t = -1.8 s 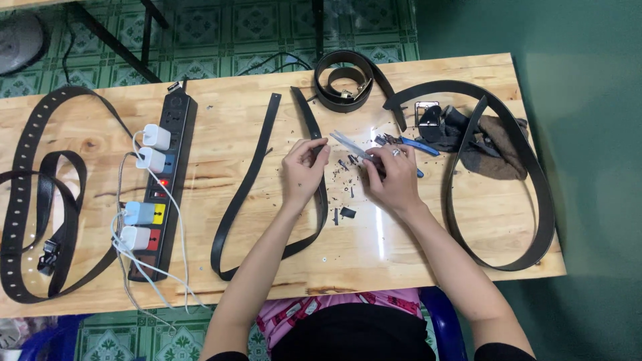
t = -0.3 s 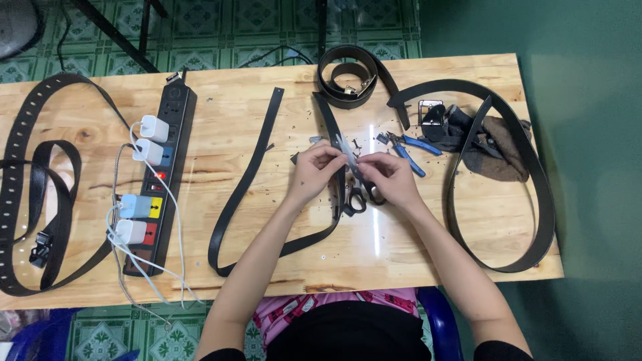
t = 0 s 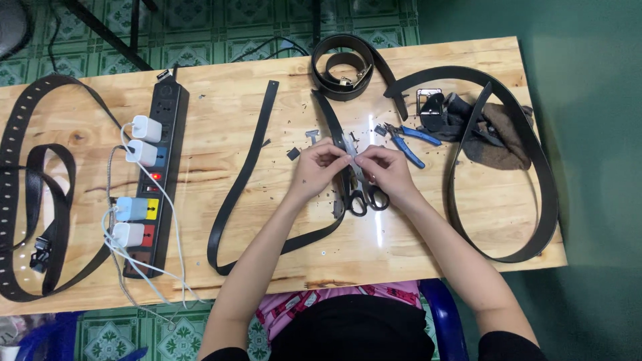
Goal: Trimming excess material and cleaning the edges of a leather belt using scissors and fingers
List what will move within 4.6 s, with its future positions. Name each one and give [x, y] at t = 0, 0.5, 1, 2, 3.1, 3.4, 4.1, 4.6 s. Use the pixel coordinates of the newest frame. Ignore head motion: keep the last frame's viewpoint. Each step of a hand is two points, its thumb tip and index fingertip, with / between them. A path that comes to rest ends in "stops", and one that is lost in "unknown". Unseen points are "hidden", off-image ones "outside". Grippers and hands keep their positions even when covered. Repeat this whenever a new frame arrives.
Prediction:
black-handled scissors: [360, 178] [356, 161] [356, 160] [377, 137] [373, 143] [389, 132] [377, 146] [375, 147]
left hand: [350, 157]/[350, 155] [340, 147]/[340, 148] [341, 146]/[339, 146] [350, 181]/[339, 129] [341, 153]/[332, 139] [380, 193]/[361, 146] [353, 168]/[345, 130] [352, 168]/[343, 125]
right hand: [357, 159]/[356, 162] [363, 151]/[363, 154] [351, 177]/[370, 168] [377, 147]/[376, 133] [373, 146]/[372, 139] [391, 135]/[391, 128] [374, 149]/[374, 141] [378, 149]/[374, 147]

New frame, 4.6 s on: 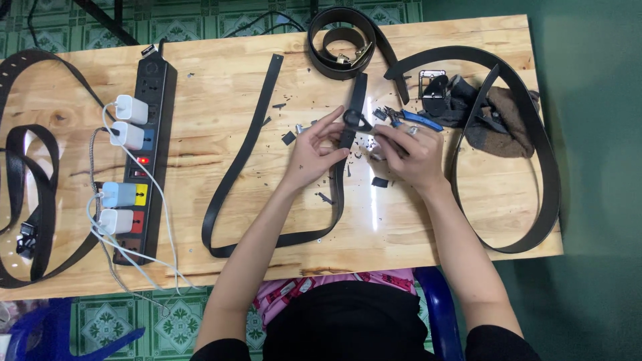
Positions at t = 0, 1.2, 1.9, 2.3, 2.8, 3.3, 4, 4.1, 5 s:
black-handled scissors: [375, 132] [379, 133] [378, 136] [362, 145] stops
left hand: [350, 154]/[341, 108] [346, 147]/[332, 112] [345, 141]/[336, 115] [340, 144]/[342, 122] [328, 145]/[345, 123] [342, 150]/[349, 118] [338, 147]/[345, 124] [340, 150]/[344, 124] [338, 154]/[343, 125]
right hand: [378, 135]/[374, 133] [377, 135]/[381, 135] [379, 133]/[376, 131] [363, 149]/[359, 140] [362, 150]/[357, 140] [364, 148]/[360, 138] [364, 148]/[358, 138] [364, 148]/[358, 138] [361, 153]/[357, 143]

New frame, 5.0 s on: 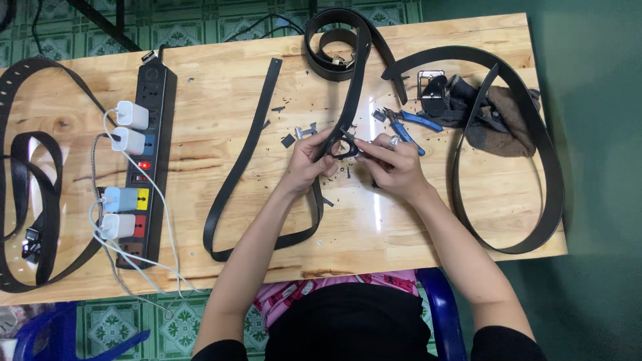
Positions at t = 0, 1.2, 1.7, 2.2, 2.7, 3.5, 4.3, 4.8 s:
left hand: [336, 157]/[340, 128] [343, 164]/[342, 130] [343, 168]/[343, 134] [342, 169]/[343, 132] [341, 168]/[342, 134] [343, 164]/[341, 133] [344, 164]/[343, 133] [346, 175]/[346, 133]

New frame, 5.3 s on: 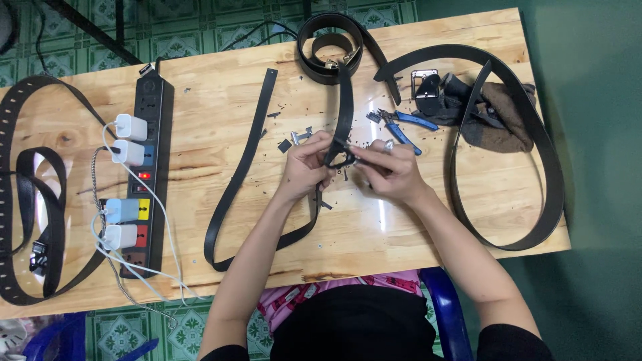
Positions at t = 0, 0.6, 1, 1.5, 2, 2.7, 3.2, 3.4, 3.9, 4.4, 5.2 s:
black-handled scissors: [357, 156] [355, 157] [355, 157] [362, 152] [355, 158] [356, 158] [354, 157] [374, 140] [370, 139] [367, 141] [366, 147]
left hand: [343, 170]/[340, 135] [337, 171]/[334, 138] [337, 170]/[336, 139] [337, 164]/[336, 142] [342, 178]/[336, 136] [343, 181]/[339, 138] [342, 182]/[336, 138] [346, 176]/[342, 137] [322, 145]/[325, 142] [327, 148]/[328, 153] [319, 145]/[328, 154]
right hand: [356, 163]/[351, 152] [353, 164]/[347, 152] [356, 163]/[348, 151] [360, 158]/[354, 145] [358, 163]/[349, 154] [356, 164]/[348, 152] [354, 164]/[346, 153] [368, 147]/[367, 131] [365, 143]/[366, 123] [362, 147]/[362, 129] [362, 150]/[352, 138]

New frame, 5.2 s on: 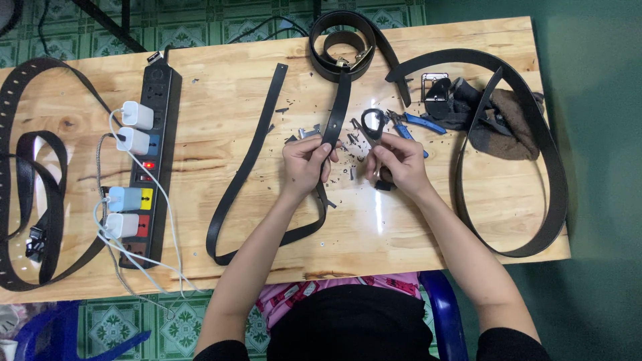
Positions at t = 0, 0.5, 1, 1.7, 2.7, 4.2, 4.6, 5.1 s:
left hand: [329, 142]/[338, 152] [337, 149]/[346, 147] [344, 151]/[350, 144] [344, 148]/[349, 142] [340, 144]/[344, 144] [341, 142]/[343, 135] stops
right hand: [372, 149]/[363, 137] [368, 154]/[365, 157] [374, 144]/[372, 144] [374, 148]/[374, 150] [371, 148]/[371, 151] [379, 142]/[371, 144] [383, 143]/[372, 145] [372, 149]/[372, 151]

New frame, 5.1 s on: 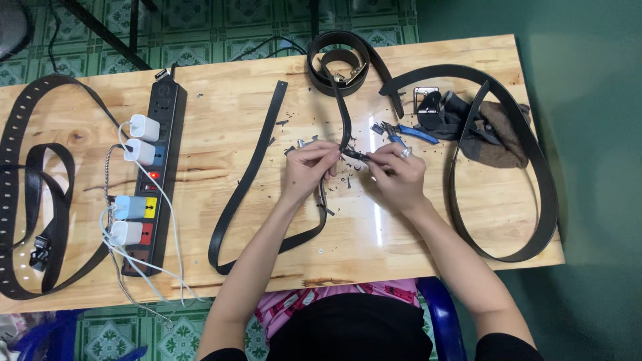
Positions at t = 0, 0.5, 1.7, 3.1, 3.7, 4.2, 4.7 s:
narrow black leather belt strip without buckle: [229, 268] [229, 269] [222, 275] stops
left hand: [339, 153]/[341, 147] [340, 155]/[344, 149] [336, 149]/[341, 147] [332, 152]/[336, 148] [329, 148]/[334, 144] [329, 152]/[331, 146] [327, 145]/[329, 141]
right hand: [368, 156]/[368, 158] [370, 158]/[368, 162] [367, 156]/[370, 162] [358, 160]/[375, 152] [366, 158]/[365, 162] [356, 160]/[365, 157] [347, 159]/[353, 160]

